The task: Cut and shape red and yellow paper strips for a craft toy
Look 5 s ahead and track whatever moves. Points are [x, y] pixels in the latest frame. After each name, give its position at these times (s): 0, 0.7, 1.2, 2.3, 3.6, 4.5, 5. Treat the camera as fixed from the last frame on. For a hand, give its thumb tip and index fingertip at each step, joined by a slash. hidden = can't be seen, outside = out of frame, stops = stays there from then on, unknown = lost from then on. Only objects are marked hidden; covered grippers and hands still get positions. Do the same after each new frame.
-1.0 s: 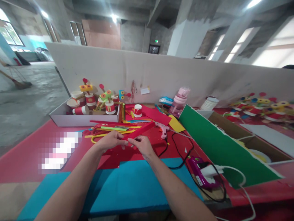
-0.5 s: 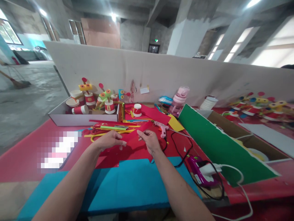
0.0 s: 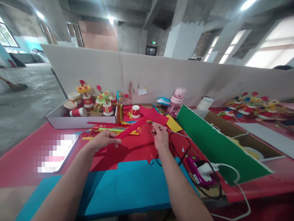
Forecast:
red paper strip: [137, 132] [140, 129] [144, 128] [130, 131] [130, 131] [124, 122] [126, 134]
right hand: [151, 125]/[151, 126] [134, 133]/[135, 138] [144, 127]/[145, 133] [134, 133]/[133, 134] [133, 134]/[134, 136] [146, 128]/[148, 130] [130, 134]/[129, 144]

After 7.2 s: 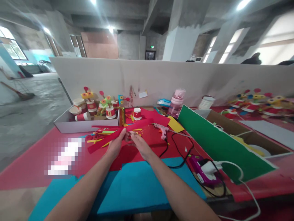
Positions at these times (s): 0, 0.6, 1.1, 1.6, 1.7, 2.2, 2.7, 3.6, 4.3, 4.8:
red paper strip: [122, 131] [150, 126] [142, 130] [142, 131] [143, 131] [139, 133] [142, 129] stops
yellow-handled scissors: [103, 145] [103, 145] [103, 145] [103, 145] [103, 145] [103, 145] [103, 145] [103, 145] [109, 141] [93, 133]
left hand: [124, 128]/[125, 138] [128, 132]/[127, 139] [130, 134]/[128, 142] [132, 138]/[131, 139] [133, 141]/[130, 141] [133, 139]/[133, 141] [134, 141]/[132, 143] [128, 135]/[127, 139] [105, 139]/[108, 132] [85, 134]/[88, 129]
right hand: [133, 134]/[128, 134] [157, 123]/[156, 127] [148, 127]/[147, 132] [144, 129]/[146, 134] [145, 128]/[148, 133] [140, 131]/[141, 134] [134, 138]/[134, 135] [140, 132]/[140, 132] [140, 133]/[139, 134] [141, 131]/[140, 133]

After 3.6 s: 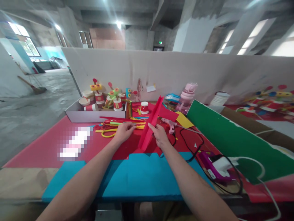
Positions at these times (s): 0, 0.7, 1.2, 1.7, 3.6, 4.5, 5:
red paper strip: [151, 123] [150, 124] [151, 123] [161, 115] hidden [185, 106] [147, 110]
yellow-handled scissors: [112, 132] [116, 130] [102, 119] [129, 114] [142, 132] [141, 132] [131, 120]
left hand: [136, 126]/[134, 130] [112, 130]/[115, 123] [95, 120]/[97, 117] [133, 121]/[130, 121] [140, 135]/[136, 130] [138, 133]/[135, 130] [142, 129]/[136, 125]
right hand: [148, 124]/[148, 124] [147, 124]/[146, 126] [149, 123]/[148, 125] [157, 119]/[155, 118] unknown

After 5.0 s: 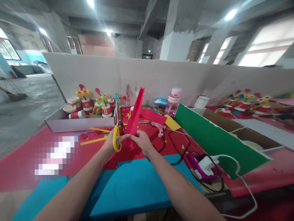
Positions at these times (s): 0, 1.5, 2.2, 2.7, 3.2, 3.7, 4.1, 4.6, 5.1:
red paper strip: [135, 115] [141, 134] [131, 132] [137, 123] [151, 117] [149, 117] [148, 118] stops
yellow-handled scissors: [118, 127] hidden [118, 126] [115, 126] [126, 136] [127, 137] stops
right hand: [128, 135]/[127, 134] [167, 116]/[160, 120] [130, 132]/[130, 131] [135, 130]/[138, 124] [148, 121]/[153, 117] unknown

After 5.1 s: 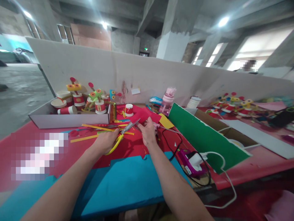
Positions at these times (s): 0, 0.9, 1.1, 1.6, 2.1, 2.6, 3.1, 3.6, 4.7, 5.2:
right hand: [137, 122]/[142, 118] [137, 122]/[141, 119] [137, 122]/[142, 119] [137, 122]/[142, 119] [144, 118]/[147, 120] [139, 121]/[142, 119] [140, 121]/[143, 119] [139, 122]/[142, 118] [147, 117]/[149, 116] [143, 120]/[149, 113]

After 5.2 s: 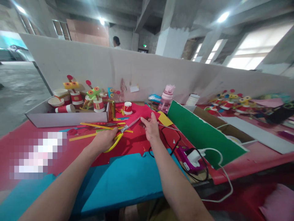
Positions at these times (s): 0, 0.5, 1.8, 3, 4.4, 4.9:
right hand: [141, 117]/[148, 111] [139, 118]/[144, 115] [139, 118]/[144, 116] [144, 115]/[148, 114] unknown

